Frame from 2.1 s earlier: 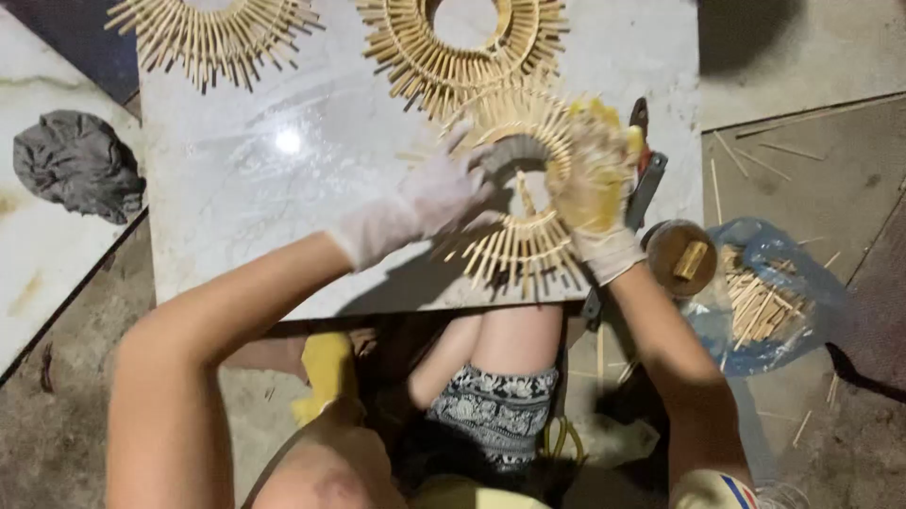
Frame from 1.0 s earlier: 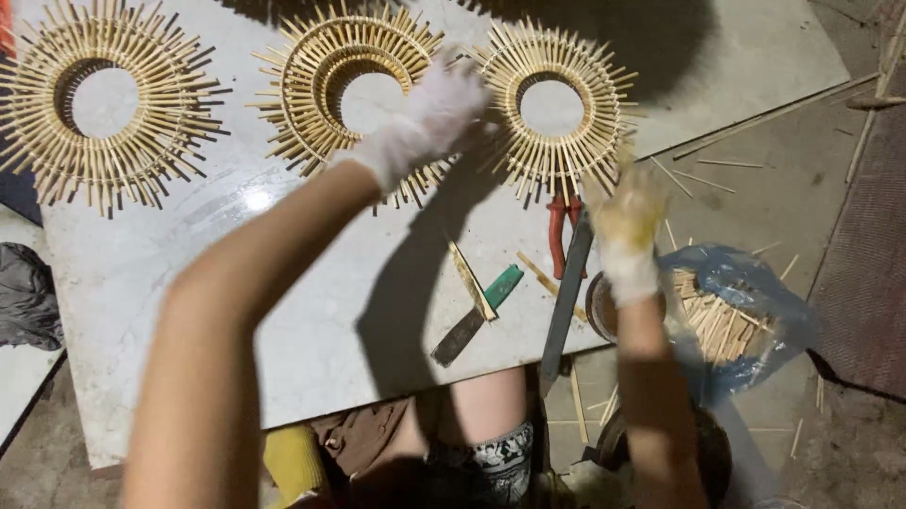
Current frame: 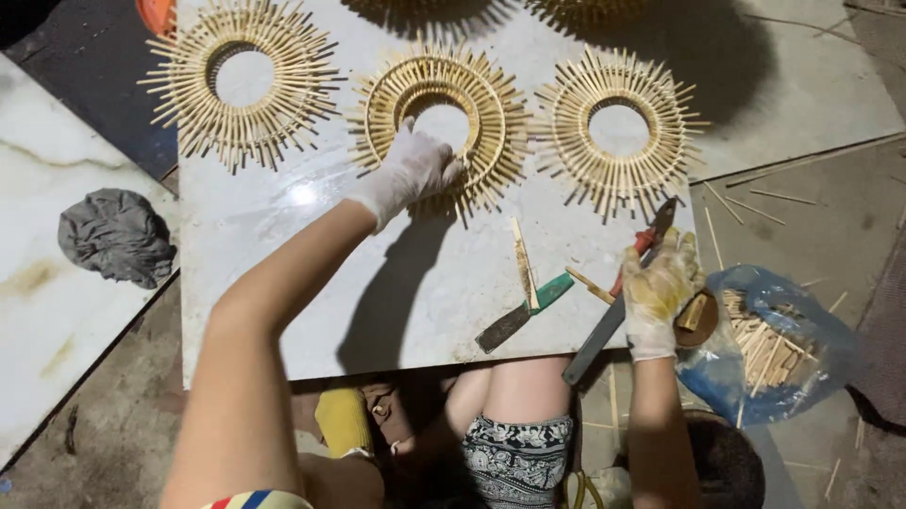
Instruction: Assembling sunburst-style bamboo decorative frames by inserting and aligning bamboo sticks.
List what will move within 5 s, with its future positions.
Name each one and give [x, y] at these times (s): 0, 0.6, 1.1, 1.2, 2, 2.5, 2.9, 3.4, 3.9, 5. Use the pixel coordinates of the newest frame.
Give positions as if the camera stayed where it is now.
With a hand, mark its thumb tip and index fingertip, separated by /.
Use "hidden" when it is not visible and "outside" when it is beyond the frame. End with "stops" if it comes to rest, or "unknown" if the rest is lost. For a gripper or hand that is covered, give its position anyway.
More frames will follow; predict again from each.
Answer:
bamboo sunburst ring frame: [435, 126] [398, 196] [417, 185] [454, 170] [595, 146] [585, 142] [584, 139] [587, 141] [589, 144] [599, 153]
bamboo sunburst ring frame: hidden [390, 205] [391, 204] [391, 204] [391, 204] [391, 204] [391, 204] [391, 204] [391, 204] [407, 238]
left hand: [457, 164]/[439, 163] [402, 238]/[389, 227] [422, 234]/[409, 218] [455, 219]/[439, 203] [586, 188]/[562, 171] [581, 185]/[564, 161] [565, 168]/[561, 170] [553, 159]/[545, 128] [560, 140]/[552, 132] [401, 282]/[403, 264]
right hand: [628, 252]/[674, 229] [426, 188]/[437, 126] [449, 168]/[471, 103] [481, 156]/[518, 93] [611, 141]/[678, 101] [603, 132]/[666, 92] [612, 118]/[631, 112] [631, 154]/[644, 157] [623, 157]/[650, 141] [448, 209]/[467, 196]

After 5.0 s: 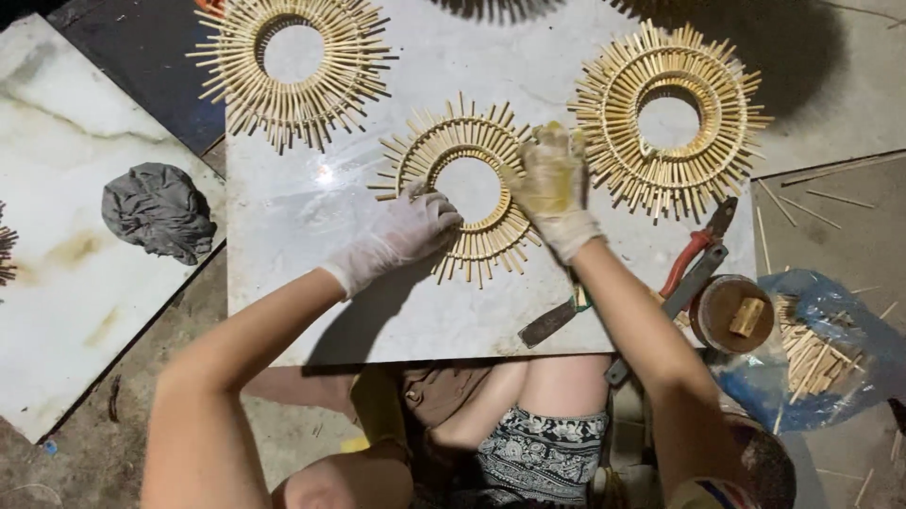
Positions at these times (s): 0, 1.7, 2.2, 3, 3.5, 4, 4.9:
bamboo sunburst ring frame: [467, 191] [669, 97] stops
bamboo sunburst ring frame: [290, 49] [290, 49] [336, 44] [444, 230] [441, 233] [432, 228] [432, 230]
left hand: [451, 237]/[454, 220] [479, 114]/[481, 83] [381, 91]/[356, 68] [348, 224]/[370, 224] [475, 251]/[455, 197] [391, 237]/[378, 205] [392, 242]/[381, 209]
right hand: [502, 169]/[523, 157] [804, 177]/[814, 163] unknown

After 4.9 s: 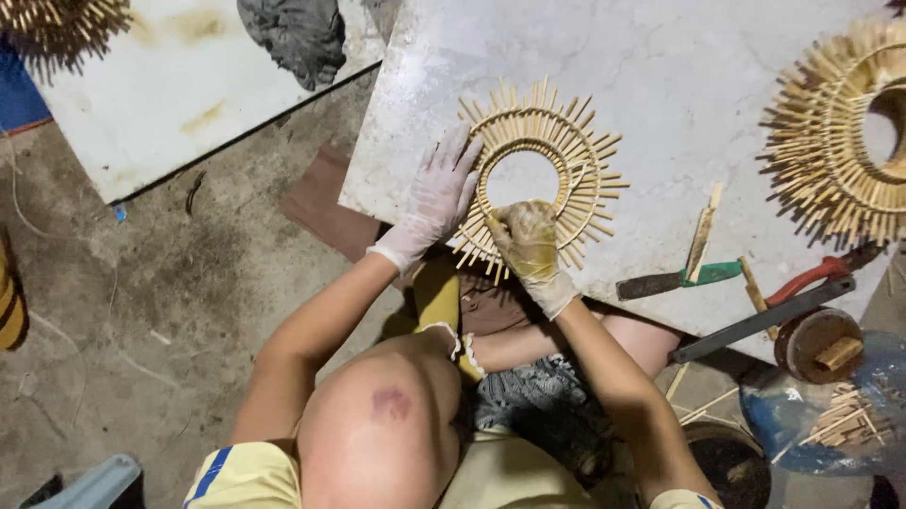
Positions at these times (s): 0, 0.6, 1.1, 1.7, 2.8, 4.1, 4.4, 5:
bamboo sunburst ring frame: [522, 181] [519, 191] [524, 189] [528, 214] [516, 238] [525, 231] [525, 255] [520, 261]
left hand: [474, 178]/[478, 136] [516, 198]/[518, 147] [517, 197]/[525, 153] [519, 262]/[519, 246] [458, 191]/[448, 149] [549, 211]/[570, 156] [525, 230]/[518, 169] [529, 235]/[513, 178]
right hand: [489, 222]/[498, 218] [560, 177]/[559, 148] [570, 186]/[576, 153] [621, 262]/[615, 241] [612, 214]/[620, 196] [587, 148]/[589, 129] [573, 154]/[578, 137] [535, 170]/[542, 165]

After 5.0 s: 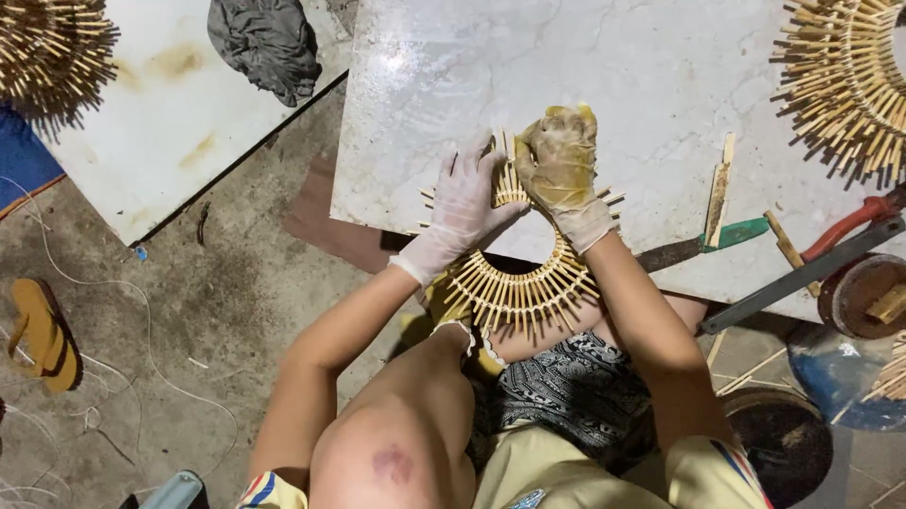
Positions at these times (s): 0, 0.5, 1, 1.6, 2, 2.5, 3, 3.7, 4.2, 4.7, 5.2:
bamboo sunburst ring frame: [518, 238] [515, 232] [517, 232] [516, 230] [515, 228] [521, 227] [523, 232] [520, 230] [517, 227] [523, 216] [521, 221]
left hand: [525, 209]/[499, 154] [520, 204]/[501, 125] [529, 203]/[533, 139] [533, 201]/[539, 139] [535, 202]/[547, 146] [536, 202]/[537, 145] [534, 202]/[529, 136] [538, 203]/[545, 139] [539, 205]/[556, 146] [522, 195]/[517, 132] [528, 187]/[525, 131]
right hand: [519, 142]/[526, 136] [542, 126]/[545, 105] [551, 129]/[547, 113] [559, 140]/[568, 138] [563, 144]/[574, 116] [559, 135]/[548, 119] [539, 135]/[541, 122] [557, 143]/[559, 120] [570, 148]/[578, 128] [594, 135]/[605, 111] [531, 108]/[529, 87]

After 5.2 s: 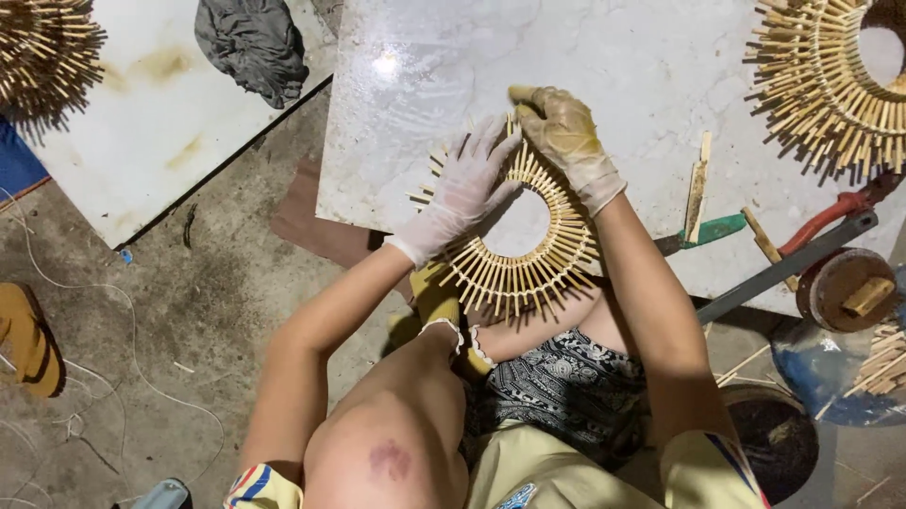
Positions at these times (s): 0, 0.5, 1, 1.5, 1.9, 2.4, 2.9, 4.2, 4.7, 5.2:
left hand: [518, 187]/[514, 132] [513, 192]/[509, 138] [518, 193]/[510, 131] [513, 192]/[510, 136] [515, 192]/[516, 141] [517, 195]/[521, 145] [517, 196]/[517, 143] [538, 201]/[548, 145] [522, 203]/[526, 136] [531, 197]/[539, 138]
right hand: [520, 109]/[517, 88] [523, 120]/[519, 99] [534, 135]/[539, 122] [528, 136]/[527, 119] [530, 136]/[527, 131] [531, 139]/[525, 120] [546, 140]/[545, 124] [574, 149]/[581, 143] [557, 135]/[564, 117] [553, 137]/[559, 121]

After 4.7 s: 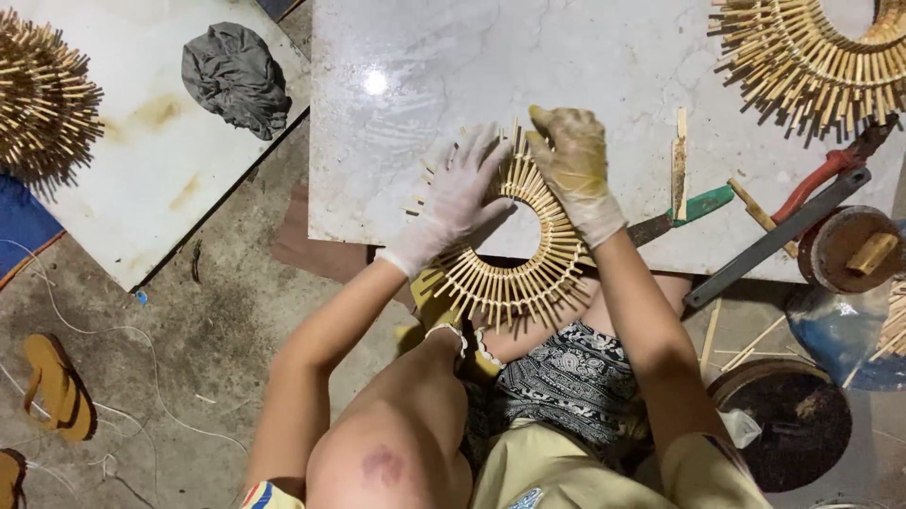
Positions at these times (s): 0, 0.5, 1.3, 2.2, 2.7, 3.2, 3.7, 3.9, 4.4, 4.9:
left hand: [507, 203]/[501, 138] [515, 197]/[514, 138] [524, 204]/[541, 149] [500, 205]/[486, 140] [498, 205]/[488, 144] [496, 202]/[491, 142] [512, 202]/[511, 147] [512, 203]/[511, 146] [514, 202]/[508, 142] [507, 200]/[499, 138]
right hand: [533, 133]/[538, 114] [529, 134]/[533, 119] [558, 142]/[565, 132] [501, 143]/[498, 125] [499, 142]/[495, 128] [513, 138]/[512, 118] [531, 145]/[530, 129] [531, 144]/[527, 127] [524, 144]/[531, 141] [534, 137]/[539, 122]

